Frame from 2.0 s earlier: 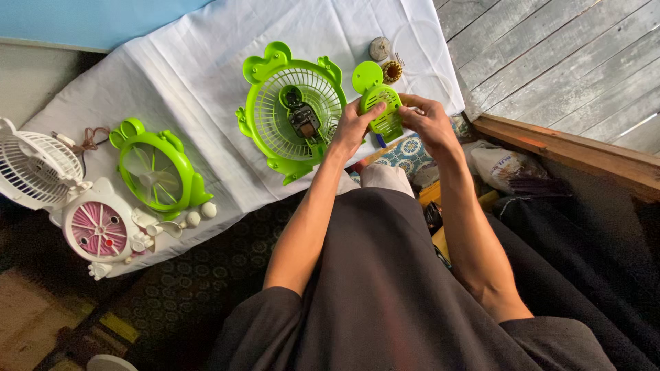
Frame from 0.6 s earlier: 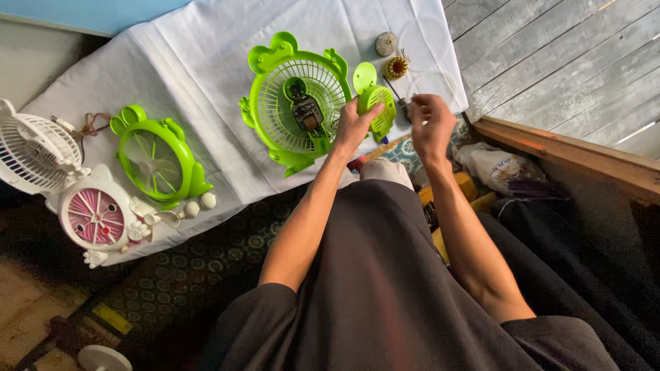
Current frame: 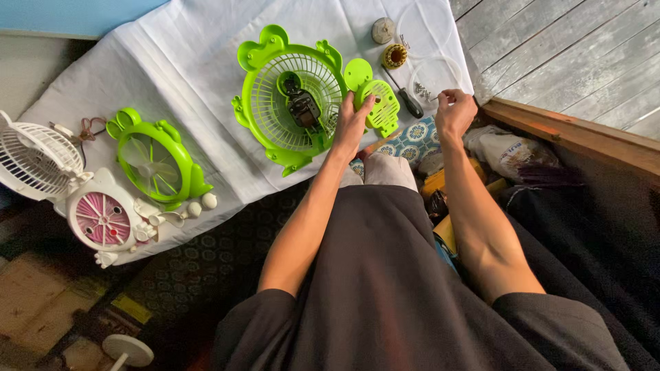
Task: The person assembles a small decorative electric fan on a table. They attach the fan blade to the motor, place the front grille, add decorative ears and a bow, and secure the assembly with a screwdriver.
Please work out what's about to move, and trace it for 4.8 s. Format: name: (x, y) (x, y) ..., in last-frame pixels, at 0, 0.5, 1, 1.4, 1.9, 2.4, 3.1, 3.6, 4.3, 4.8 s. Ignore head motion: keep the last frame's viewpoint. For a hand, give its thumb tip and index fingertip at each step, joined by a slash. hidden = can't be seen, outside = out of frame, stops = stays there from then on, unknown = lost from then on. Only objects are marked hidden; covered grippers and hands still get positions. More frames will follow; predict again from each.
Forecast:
green slotted motor cover: (375, 99) (380, 96) (384, 87) (386, 86) (387, 80) (390, 80) (386, 89) (383, 89) (373, 87) (344, 92)
left hand: (371, 97)/(372, 92) (374, 93)/(376, 86) (378, 94)/(384, 97) (377, 94)/(381, 96) (386, 91)/(384, 94) (393, 93)/(387, 98) (385, 92)/(379, 99) (373, 96)/(379, 98) (362, 97)/(368, 93) (335, 105)/(340, 99)
right hand: (442, 97)/(445, 94) (405, 95)/(401, 95) (403, 92)/(400, 85) (404, 89)/(400, 83) (392, 104)/(395, 94) (395, 103)/(400, 98) (411, 99)/(415, 98) (447, 95)/(449, 95) (418, 94)/(402, 96) (390, 95)/(380, 95)

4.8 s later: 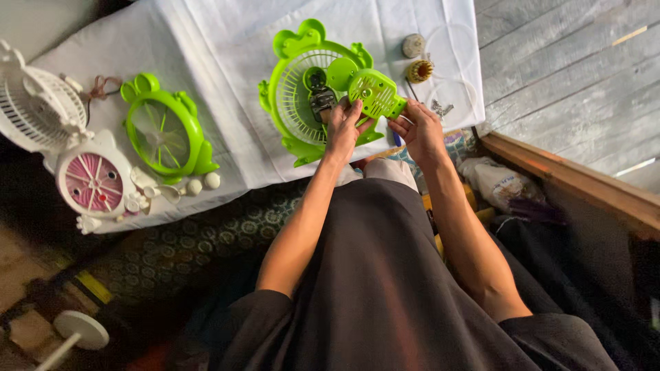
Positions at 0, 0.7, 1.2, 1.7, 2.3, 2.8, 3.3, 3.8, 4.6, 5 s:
green slotted motor cover: (369, 91) (377, 131) (368, 136) (360, 125) (323, 115) (329, 107) (311, 112) (245, 120) (169, 128) (168, 125)
left hand: (358, 101)/(364, 96) (357, 154)/(357, 143) (354, 161)/(336, 121) (341, 150)/(332, 127) (308, 135)/(304, 120) (310, 133)/(303, 120) (290, 135)/(282, 123) (222, 145)/(214, 134) (149, 147)/(132, 141) (152, 143)/(138, 135)
right hand: (413, 102)/(403, 101) (368, 96)/(352, 97) (353, 101)/(340, 101) (356, 89)/(341, 99) (326, 117)/(325, 105) (331, 116)/(331, 107) (312, 122)/(313, 113) (237, 130)/(242, 121) (150, 138)/(157, 126) (150, 136)/(153, 124)

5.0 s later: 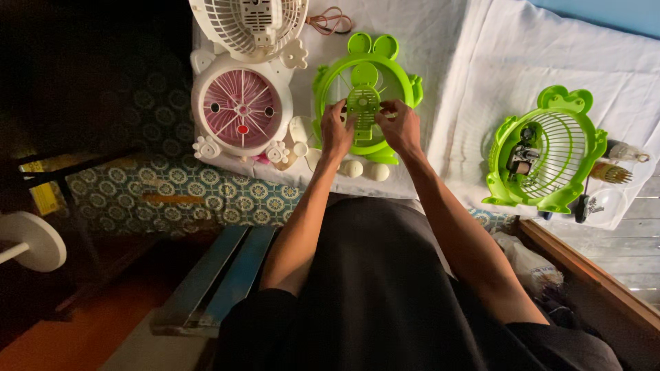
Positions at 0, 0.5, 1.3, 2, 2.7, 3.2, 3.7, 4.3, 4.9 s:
green frog rear grille with motor: (543, 154) (543, 154) (543, 154) (543, 154) (559, 163) (554, 159) (559, 160) (549, 152) (504, 129)
left hand: (354, 116)/(344, 100) (353, 119)/(343, 101) (413, 135)/(411, 119) (499, 167)/(499, 151) (515, 176)/(500, 155) (512, 177)/(507, 167) (509, 177)/(506, 167) (490, 171)/(486, 156) (429, 150)/(426, 129)
right hand: (378, 115)/(383, 103) (379, 115)/(384, 105) (444, 137)/(448, 126) (546, 173)/(550, 165) (599, 189)/(623, 182) (593, 186)/(592, 182) (603, 190)/(602, 187) (600, 187)/(597, 180) (552, 175)/(554, 162)

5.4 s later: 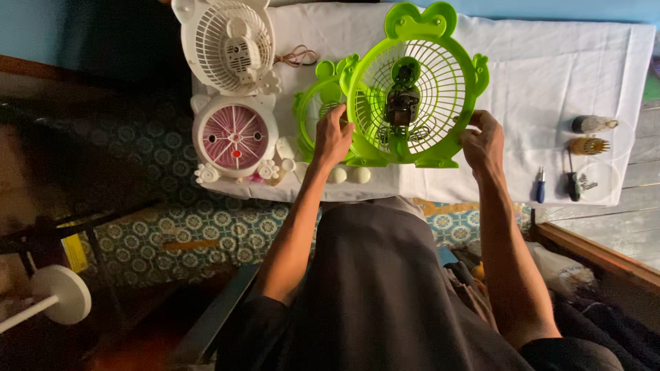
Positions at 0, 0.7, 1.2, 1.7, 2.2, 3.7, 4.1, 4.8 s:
green frog rear grille with motor: (411, 93) (355, 45) (340, 4) outside outside outside outside outside
left hand: (352, 123)/(345, 104) (304, 85)/(292, 65) (296, 53)/(289, 37) (293, 37)/(286, 33) (305, 28)/(299, 21) (303, 36)/(294, 27) (305, 35)/(288, 21) (308, 57)/(290, 43)
right hand: (464, 132)/(462, 116) (412, 72)/(411, 71) (399, 34)/(400, 21) (388, 18)/(392, 3) (402, 8)/outside (383, 4)/outside outside (378, 24)/outside

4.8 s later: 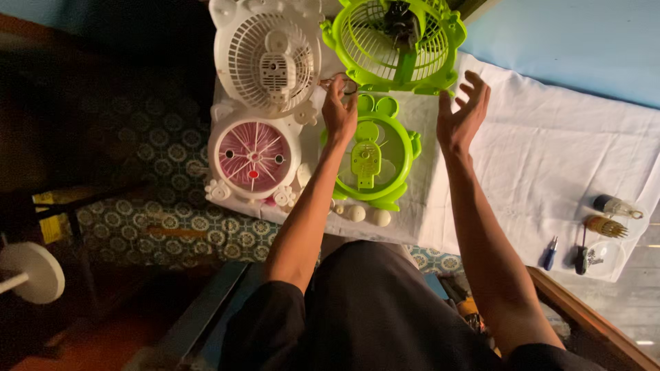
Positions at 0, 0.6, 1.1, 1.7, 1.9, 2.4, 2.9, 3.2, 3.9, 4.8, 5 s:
white cat rear grille with motor: (269, 59) (269, 59) (269, 59) (269, 59) (269, 59) (275, 64) (280, 64) (279, 64) (266, 64) (242, 88) (244, 98)
left hand: (355, 96)/(339, 77) (332, 138)/(321, 124) (284, 149)/(272, 135) (240, 130)/(226, 114) (236, 126)/(223, 109) (236, 106)/(219, 89) (244, 90)/(230, 77) (241, 91)/(231, 79) (228, 97)/(218, 86) (187, 124)/(172, 109) (181, 133)/(172, 121)
right hand: (444, 93)/(467, 72) (384, 144)/(394, 128) (336, 144)/(343, 130) (298, 130)/(308, 117) (297, 122)/(307, 110) (308, 102)/(325, 95) (308, 91)/(320, 86) (308, 91)/(313, 89) (301, 93)/(301, 82) (287, 130)/(291, 104) (292, 143)/(297, 118)

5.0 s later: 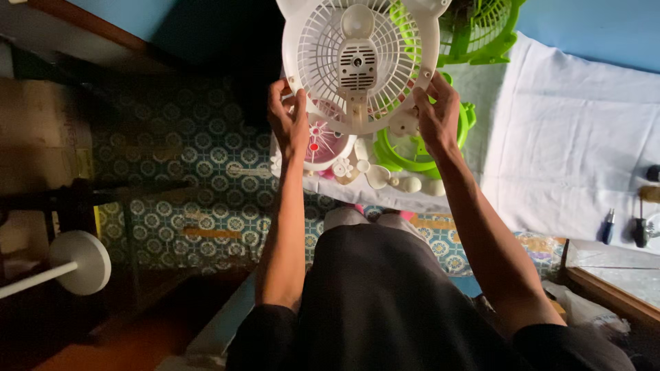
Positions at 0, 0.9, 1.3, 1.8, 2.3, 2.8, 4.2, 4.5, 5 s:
white cat rear grille with motor: (359, 58) (536, 132) (628, 162) outside outside outside (606, 178) stops
left hand: (303, 92)/(293, 83) (440, 139)/(431, 139) (523, 158)/(512, 155) (580, 183)/(566, 176) (599, 185)/(589, 179) (583, 184)/(575, 180) (550, 183)/(547, 178) (545, 184)/(543, 179) (542, 185)/(537, 181)
right hand: (416, 89)/(418, 66) (596, 166)/(584, 143) outside outside outside outside (589, 228)/(594, 224) (600, 227)/(607, 222) (659, 205)/(641, 203)

